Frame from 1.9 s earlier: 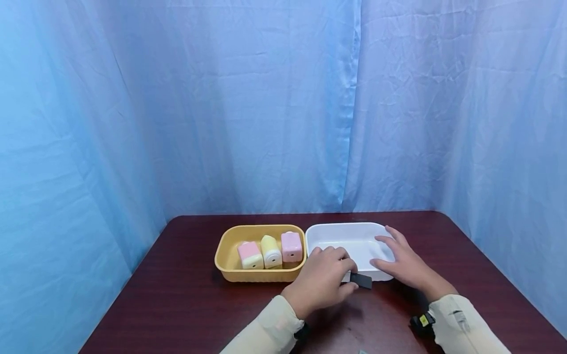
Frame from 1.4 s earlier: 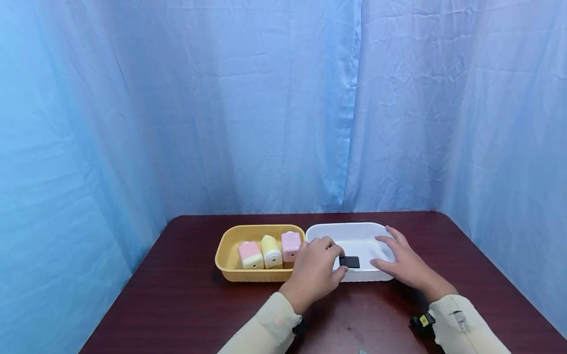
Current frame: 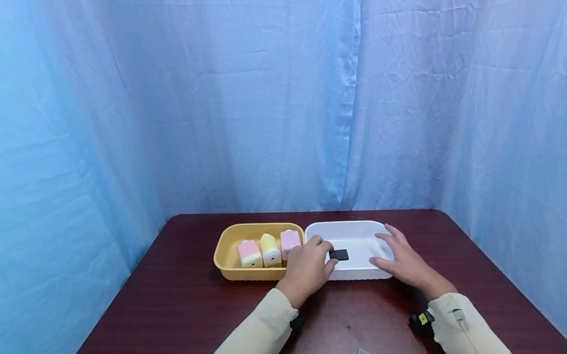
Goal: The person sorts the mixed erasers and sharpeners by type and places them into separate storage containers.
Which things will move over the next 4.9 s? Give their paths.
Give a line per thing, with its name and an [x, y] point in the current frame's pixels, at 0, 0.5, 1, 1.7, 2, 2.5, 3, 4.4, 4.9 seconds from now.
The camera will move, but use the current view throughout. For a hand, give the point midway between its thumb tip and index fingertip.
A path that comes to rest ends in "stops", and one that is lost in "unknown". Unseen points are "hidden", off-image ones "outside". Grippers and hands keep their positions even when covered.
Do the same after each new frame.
black eraser: [338, 255] [337, 256] [337, 257] [337, 258] [336, 259] [330, 259] hidden [324, 267] [324, 267]
left hand: [339, 255] [338, 257] [337, 257] [336, 257] [336, 257] [336, 257] [336, 258] [314, 261] [304, 272]

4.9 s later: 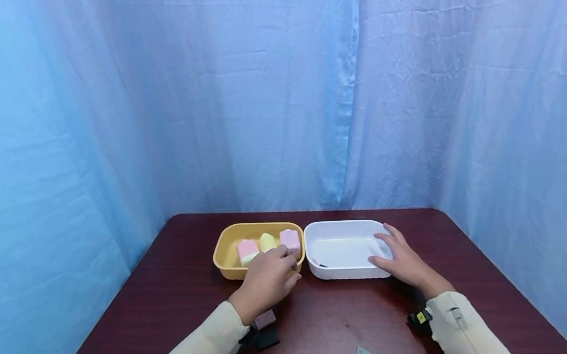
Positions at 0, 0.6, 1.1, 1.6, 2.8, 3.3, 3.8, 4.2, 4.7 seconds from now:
pink eraser: [265, 319] [265, 319] [265, 319] [265, 319] [265, 319] [264, 317] [268, 306] [273, 295] [278, 283]
left hand: [303, 271] [286, 288] [273, 301] [273, 312] [264, 322] [263, 319] [267, 308] [272, 297] [276, 286]

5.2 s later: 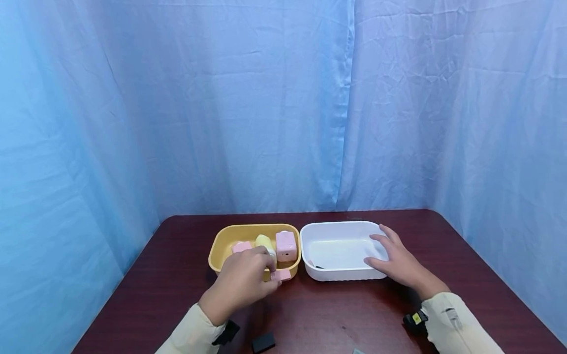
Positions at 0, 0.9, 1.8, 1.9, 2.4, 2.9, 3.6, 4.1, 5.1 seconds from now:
pink eraser: hidden [289, 254] [304, 239] [306, 236] [311, 237] [317, 241] [323, 249] [325, 253] [324, 255]

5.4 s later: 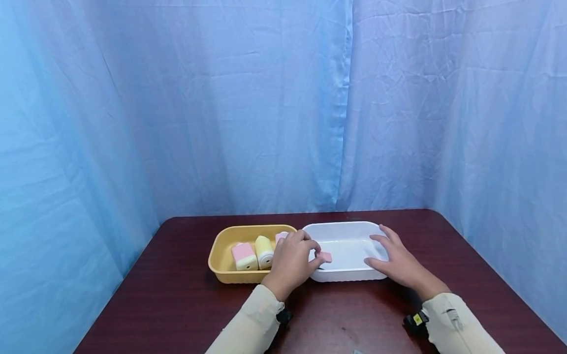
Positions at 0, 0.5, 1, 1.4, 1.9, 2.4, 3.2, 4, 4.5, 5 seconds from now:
left hand: [327, 256] [324, 256] [324, 256] [328, 258] [336, 270] [342, 288] [357, 316] [368, 340] [365, 346] [364, 352]

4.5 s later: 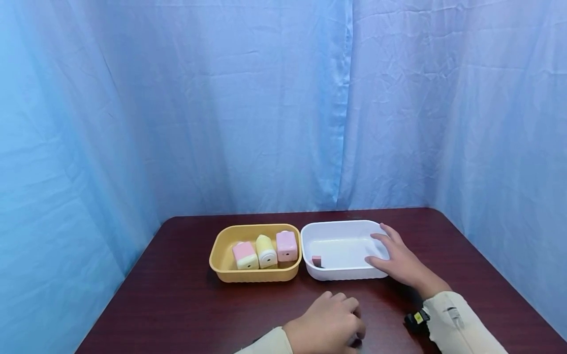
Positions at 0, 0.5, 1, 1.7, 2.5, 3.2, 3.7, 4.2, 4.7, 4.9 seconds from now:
gray eraser: hidden hidden hidden hidden [358, 348] [365, 342] [362, 325] [357, 309] [351, 290] [348, 283]
left hand: [366, 344] [365, 350] outside [366, 353] [366, 350] [366, 339] [361, 323] [357, 307] [350, 289] [347, 282]

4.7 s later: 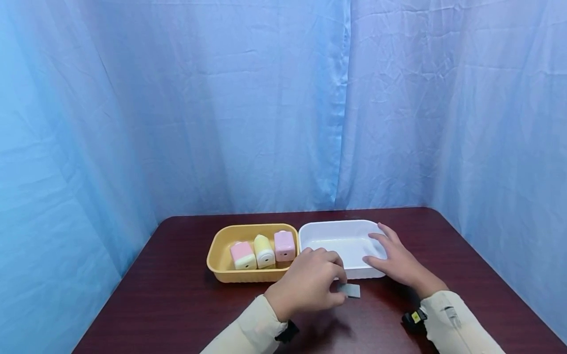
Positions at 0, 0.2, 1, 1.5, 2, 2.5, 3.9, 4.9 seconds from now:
gray eraser: [349, 290] [346, 282] [337, 260] [331, 250] [326, 247] [325, 252] [325, 260] [324, 262]
left hand: [348, 288] [345, 282] [338, 259] [331, 250] [328, 248] [327, 251] [327, 257] [327, 258]

